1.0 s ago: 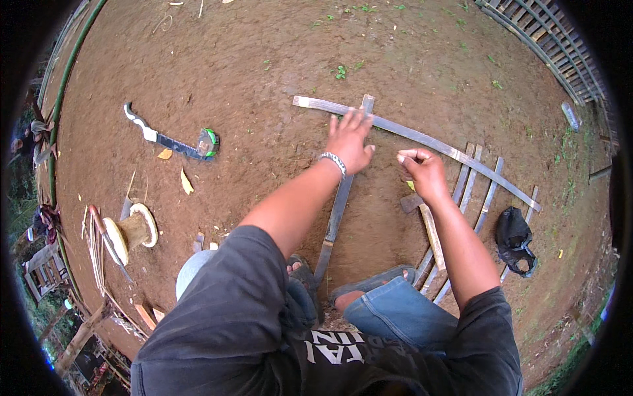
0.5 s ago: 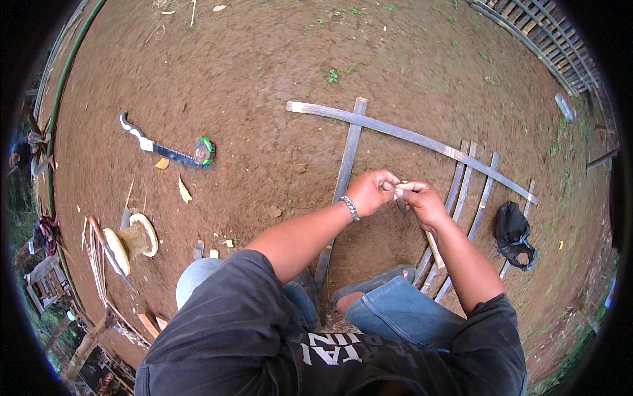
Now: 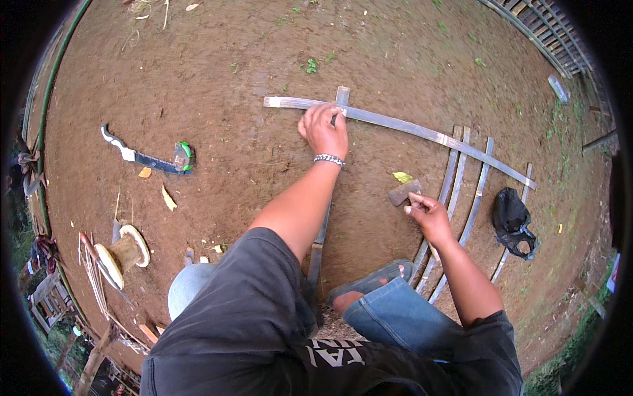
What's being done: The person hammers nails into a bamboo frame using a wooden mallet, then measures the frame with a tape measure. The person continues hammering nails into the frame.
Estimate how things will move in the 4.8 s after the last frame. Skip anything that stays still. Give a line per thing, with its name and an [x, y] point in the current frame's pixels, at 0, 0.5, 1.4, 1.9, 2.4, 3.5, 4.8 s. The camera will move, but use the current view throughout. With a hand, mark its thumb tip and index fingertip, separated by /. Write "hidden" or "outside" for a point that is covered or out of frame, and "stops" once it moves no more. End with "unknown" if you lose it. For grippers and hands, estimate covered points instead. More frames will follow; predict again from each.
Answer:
wooden-handled hammer: [412, 203] [412, 192] [331, 95] [322, 91] [318, 91] [353, 91] [286, 62]
left hand: [341, 115]/[338, 115] [340, 115]/[339, 114] [342, 116]/[341, 114] [343, 116]/[342, 113] [343, 118]/[343, 114] [324, 94]/[316, 82] [327, 85]/[321, 64]
right hand: [405, 211]/[408, 196] [416, 226]/[422, 211] [382, 184]/[388, 164] [380, 163]/[383, 142] [381, 163]/[382, 140] [389, 164]/[397, 146] [387, 154]/[387, 129]

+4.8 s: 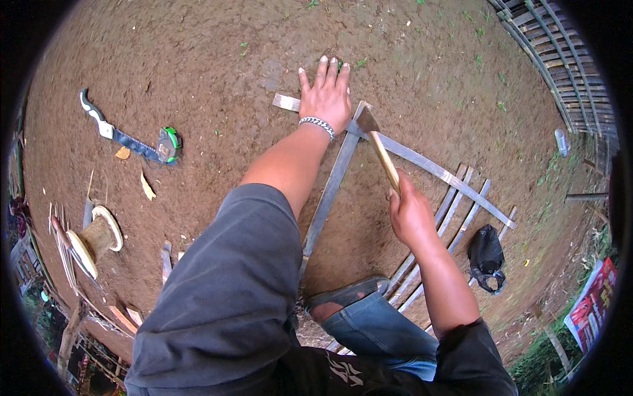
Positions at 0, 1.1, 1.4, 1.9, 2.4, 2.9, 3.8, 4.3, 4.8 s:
wooden-handled hammer: [377, 144] [395, 143] [385, 144] [417, 157] [379, 150] [437, 157] [377, 156] [390, 150] [449, 163]
right hand: [396, 189]/[401, 163] [393, 190]/[404, 164] [388, 194]/[397, 169] [392, 193]/[405, 168] [385, 193]/[398, 172] [392, 190]/[407, 170] [379, 193]/[390, 174] [382, 190]/[393, 174] [387, 186]/[399, 173]

